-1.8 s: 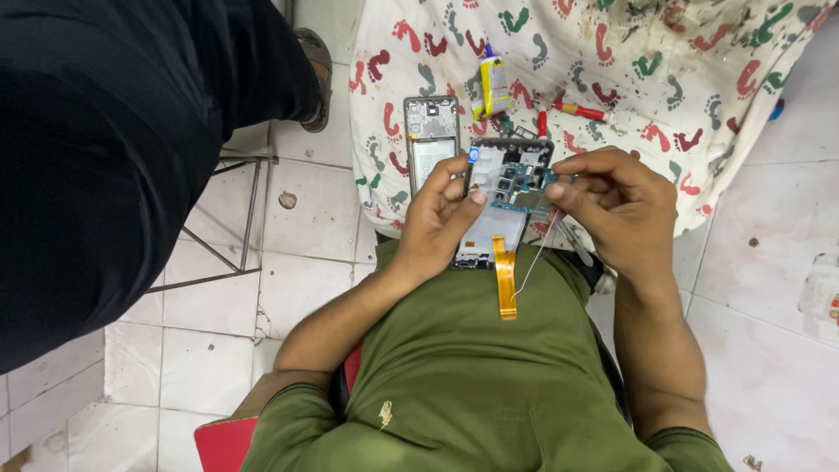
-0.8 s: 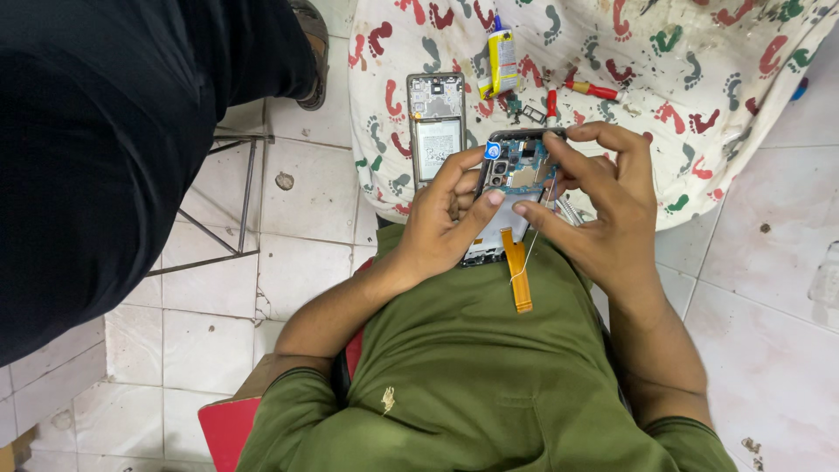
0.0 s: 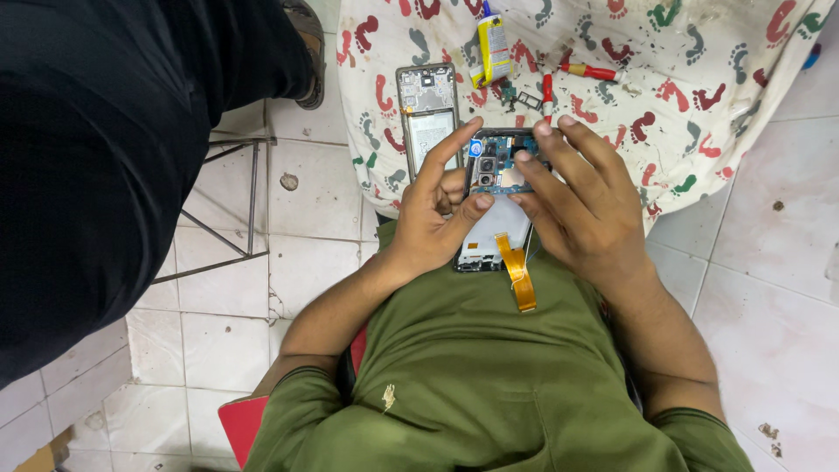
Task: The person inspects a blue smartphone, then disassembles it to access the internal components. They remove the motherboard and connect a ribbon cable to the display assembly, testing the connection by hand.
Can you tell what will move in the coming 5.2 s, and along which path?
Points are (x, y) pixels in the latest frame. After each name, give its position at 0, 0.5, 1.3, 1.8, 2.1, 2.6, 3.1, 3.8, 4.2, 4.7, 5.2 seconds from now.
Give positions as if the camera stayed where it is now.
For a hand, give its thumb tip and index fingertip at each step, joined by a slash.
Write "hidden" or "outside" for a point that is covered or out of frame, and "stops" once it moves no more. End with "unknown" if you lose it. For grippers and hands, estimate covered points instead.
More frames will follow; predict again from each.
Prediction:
phone display frame with orange ribbon cable: (501, 202) (506, 209) (505, 205) (507, 203) (508, 202) (506, 211) (504, 216) (516, 226) (514, 224) (507, 227) (495, 195)
blue motherboard: (509, 165) (513, 174) (515, 168) (513, 166) (517, 163) (516, 175) (513, 183) (512, 205) (512, 202) (507, 201) (495, 155)
left hand: (490, 198)/(470, 121) (495, 206)/(484, 133) (491, 197)/(470, 129) (491, 193)/(467, 129) (487, 195)/(465, 132) (496, 200)/(468, 137) (499, 204)/(466, 152) (506, 222)/(474, 183) (501, 237)/(472, 185) (469, 216)/(469, 174) (481, 190)/(449, 121)
right hand: (518, 191)/(524, 157) (526, 198)/(523, 150) (518, 201)/(537, 137) (512, 198)/(527, 136) (518, 193)/(565, 116) (520, 200)/(558, 139) (543, 190)/(562, 152) (529, 193)/(576, 172) (530, 186)/(574, 168) (523, 189)/(567, 169) (565, 176)/(552, 131)

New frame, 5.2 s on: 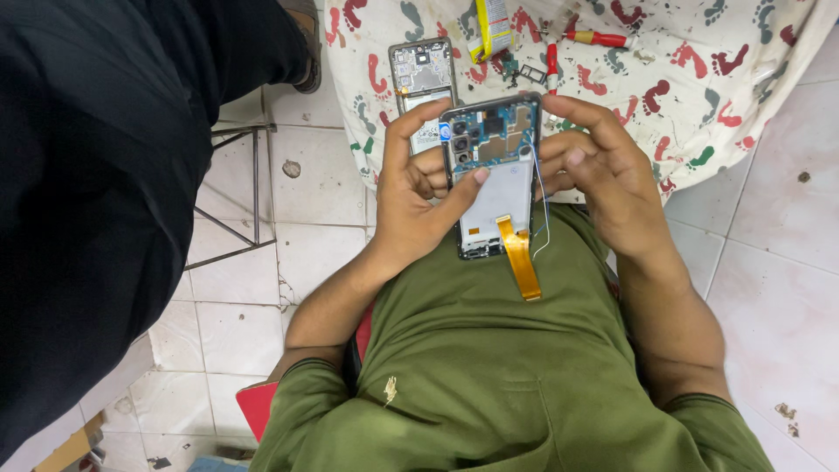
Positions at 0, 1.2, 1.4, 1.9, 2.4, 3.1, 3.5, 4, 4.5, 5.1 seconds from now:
phone display frame with orange ribbon cable: (493, 178) (486, 158) (494, 163) (500, 164) (499, 163) (492, 156) (489, 156) (490, 155) (514, 128) (555, 189)
blue motherboard: (492, 135) (473, 119) (484, 129) (495, 140) (492, 135) (482, 122) (480, 113) (478, 110) (456, 114) (510, 239)
left hand: (478, 174)/(441, 101) (468, 162)/(413, 104) (478, 171)/(432, 114) (488, 182)/(445, 137) (485, 178)/(440, 128) (476, 166)/(431, 109) (472, 152)/(428, 99) (474, 145)/(435, 90) (442, 133)/(418, 115) (536, 157)/(571, 92)
right hand: (567, 154)/(553, 106) (550, 167)/(547, 146) (543, 166)/(550, 138) (531, 155)/(548, 151) (533, 156)/(550, 151) (530, 150)/(526, 107) (536, 181)/(540, 135) (541, 198)/(558, 155) (578, 164)/(615, 106) (609, 138)/(624, 106)

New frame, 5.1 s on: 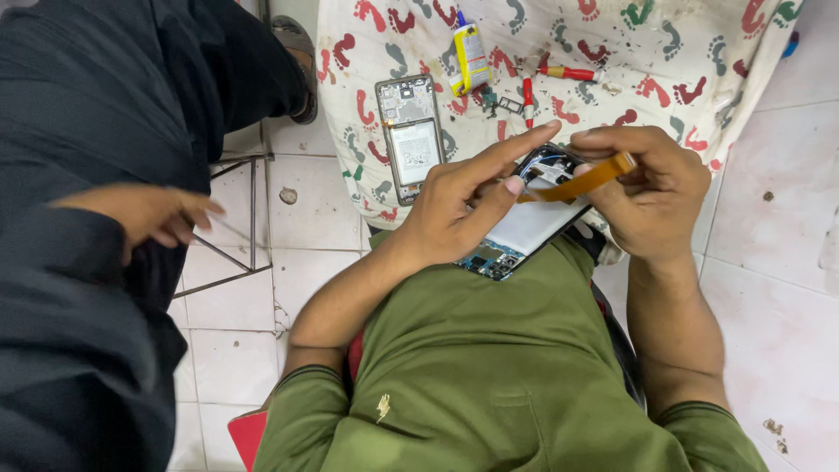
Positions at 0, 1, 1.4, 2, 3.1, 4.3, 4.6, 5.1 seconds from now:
phone display frame with orange ribbon cable: (531, 212) (505, 225) (506, 225) (507, 223) (505, 219) (500, 225) stops
blue motherboard: (492, 260) (476, 265) (476, 265) (484, 268) (478, 266) (474, 266) stops
left hand: (512, 183)/(540, 125) (483, 193)/(506, 146) (488, 197)/(507, 150) (482, 214)/(506, 144) (478, 213)/(496, 145) (470, 198)/(481, 163) (466, 196)/(481, 150) (465, 195)/(478, 146)
right hand: (578, 165)/(589, 136) (518, 191)/(538, 180) (509, 196)/(531, 185) (516, 180)/(537, 170) (520, 177)/(534, 165) (507, 228)/(505, 205) (494, 220)/(493, 221) (503, 214)/(489, 224)

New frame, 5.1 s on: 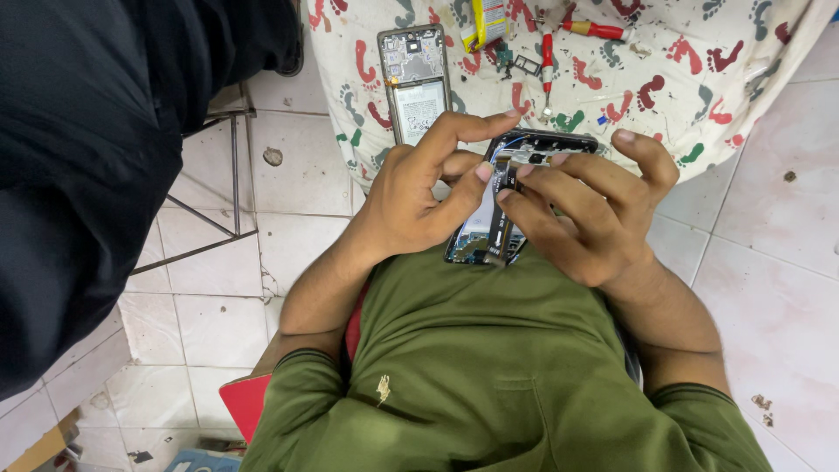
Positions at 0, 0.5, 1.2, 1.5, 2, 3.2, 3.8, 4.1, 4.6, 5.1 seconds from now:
phone display frame with orange ribbon cable: (514, 199) (499, 179) (432, 131) (460, 148) (517, 195) (509, 198) (508, 203) stops
blue motherboard: (480, 249) (476, 237) (437, 194) (456, 209) (493, 251) (481, 251) stops
small green charging board: (502, 56) (502, 56) (502, 50) (526, 48) (616, 133) (540, 148) (522, 157) stops
left hand: (480, 168)/(500, 111) (447, 149)/(460, 100) (386, 96)/(378, 56) (414, 115)/(414, 71) (479, 160)/(495, 111) (481, 178)/(498, 121) (483, 182)/(498, 126) stops
right hand: (520, 191)/(505, 203) (616, 140)/(617, 135) (498, 62)/(514, 46) (521, 52)/(531, 45) (618, 136)/(647, 118) (567, 148)/(583, 138) (534, 169)/(543, 155) (552, 174)/(549, 153) (561, 166)/(555, 149) (543, 164)/(545, 151)

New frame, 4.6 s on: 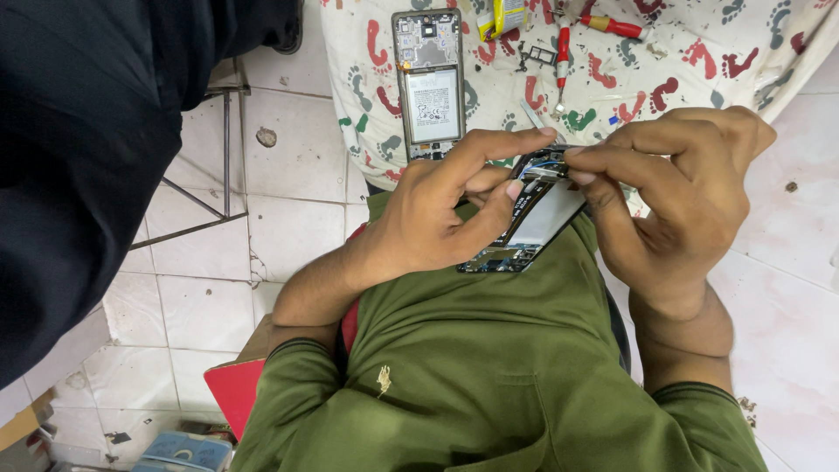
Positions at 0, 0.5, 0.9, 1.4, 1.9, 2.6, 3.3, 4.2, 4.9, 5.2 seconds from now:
phone display frame with orange ribbon cable: (535, 210) (535, 209) (531, 207) (531, 205) (528, 204) (533, 205) (539, 212) (541, 216) (548, 222) (548, 225)
blue motherboard: (499, 258) (500, 257) (500, 258) (501, 256) (498, 255) (499, 258) (500, 261) (509, 264) (524, 264) (521, 265)
small green charging board: (552, 163) (549, 162) (544, 159) (545, 156) (544, 154) (550, 159) (549, 171) (560, 182) (565, 195) (565, 200)
left hand: (507, 186)/(530, 134) (506, 186)/(527, 127) (506, 181)/(528, 122) (504, 179)/(526, 119) (500, 179)/(524, 112) (503, 178)/(525, 119) (513, 186)/(529, 134) (532, 185)/(536, 143) (548, 195)/(526, 163) (545, 197)/(527, 167)
right hand: (585, 172)/(583, 155) (569, 169)/(573, 156) (573, 179)/(568, 154) (567, 170)/(573, 155) (577, 176)/(579, 153) (578, 155)/(584, 152) (579, 158)/(589, 159) (581, 171)/(613, 178) (582, 183)/(639, 155) (586, 190)/(642, 174)

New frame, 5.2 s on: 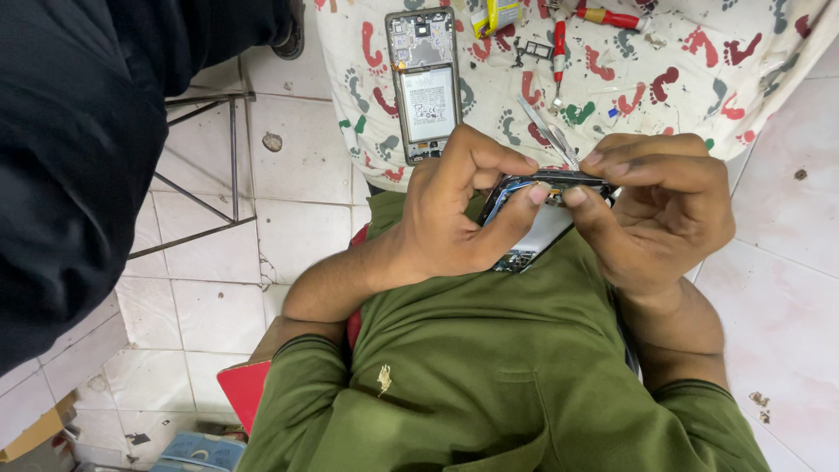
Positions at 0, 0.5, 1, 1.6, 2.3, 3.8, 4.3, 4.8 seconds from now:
phone display frame with orange ribbon cable: (540, 220) (539, 221) (538, 218) (537, 215) (536, 213) (530, 210) (529, 203) (535, 206)
small green charging board: (556, 194) (549, 193) (549, 187) (548, 179) (543, 178) (554, 177) (551, 171) (547, 164)
left hand: (536, 192)/(516, 162) (527, 189)/(518, 164) (522, 182)/(516, 154) (524, 181)/(518, 146) (518, 182)/(511, 148) (528, 200)/(540, 143) (530, 198)/(534, 144) (524, 192)/(526, 135)
right hand: (578, 183)/(633, 165) (574, 188)/(621, 162) (575, 183)/(614, 163) (576, 173)/(623, 152) (567, 179)/(617, 164) (546, 199)/(555, 190) (542, 191)/(555, 189) (539, 190)/(559, 176)

